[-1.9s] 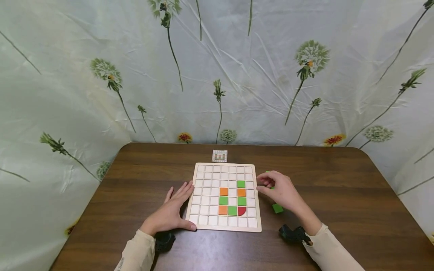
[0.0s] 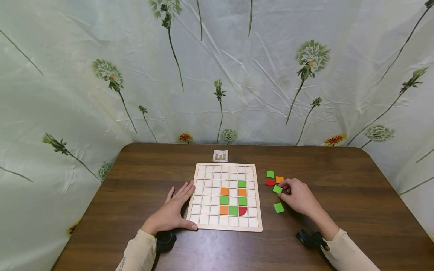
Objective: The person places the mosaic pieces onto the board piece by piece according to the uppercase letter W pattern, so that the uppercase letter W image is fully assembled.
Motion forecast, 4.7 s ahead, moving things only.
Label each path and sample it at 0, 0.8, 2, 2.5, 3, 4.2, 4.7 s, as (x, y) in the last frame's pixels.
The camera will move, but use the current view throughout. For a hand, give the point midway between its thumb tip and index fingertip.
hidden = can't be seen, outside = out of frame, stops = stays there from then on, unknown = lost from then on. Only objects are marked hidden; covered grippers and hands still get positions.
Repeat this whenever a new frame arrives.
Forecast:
green square tile: (277, 190) (274, 186) (249, 193) (235, 197) (222, 202) (214, 209) (215, 209)
right hand: (278, 193) (275, 189) (249, 196) (233, 201) (222, 204) (214, 210) (215, 211)

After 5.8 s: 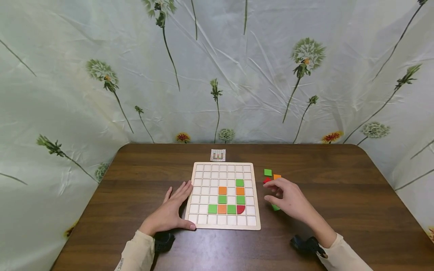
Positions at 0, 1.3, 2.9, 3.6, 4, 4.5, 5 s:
red quarter-circle tile: (267, 181) (267, 181) (252, 182) (225, 190) (215, 196) (205, 203) (202, 208)
right hand: (264, 195) (265, 182) (250, 186) (224, 194) (213, 199) (204, 206) (201, 211)

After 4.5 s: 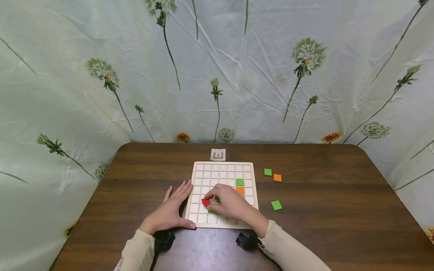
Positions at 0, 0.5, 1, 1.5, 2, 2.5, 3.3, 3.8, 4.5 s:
right hand: (204, 205) (201, 210) (201, 211) (203, 211) (203, 211) (203, 210) (204, 210) (205, 209) (250, 198)

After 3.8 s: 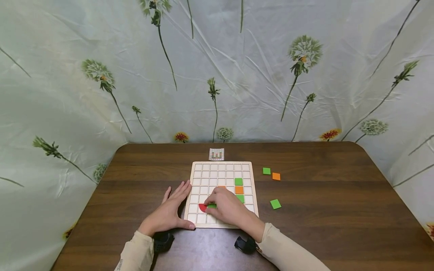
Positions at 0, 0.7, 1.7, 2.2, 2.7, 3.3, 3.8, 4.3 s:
green square tile: (275, 204) (275, 204) (275, 204) (275, 204) (275, 203) (270, 196) (256, 194) (240, 190)
right hand: (203, 209) (248, 197) (277, 203) (276, 205) (277, 204) (272, 198) (257, 197) (240, 192)

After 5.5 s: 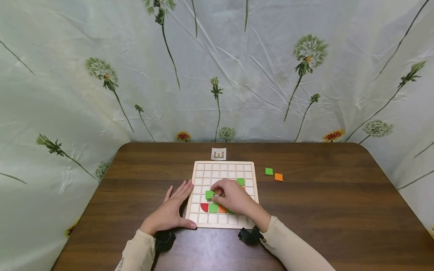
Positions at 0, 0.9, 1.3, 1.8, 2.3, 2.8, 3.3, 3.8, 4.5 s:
right hand: (209, 197) (204, 201) (207, 196) (235, 186) (266, 178) (277, 178) (278, 178) (279, 179) (275, 177)

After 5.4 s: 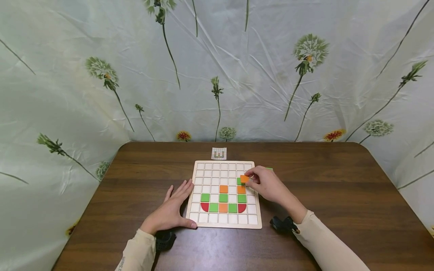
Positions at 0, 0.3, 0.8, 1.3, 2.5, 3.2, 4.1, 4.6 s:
orange square tile: (245, 179) (236, 181) (223, 182) (210, 185) (207, 189) stops
right hand: (243, 181) (234, 183) (222, 184) (209, 187) (205, 190) (221, 180) (263, 170) (272, 169)

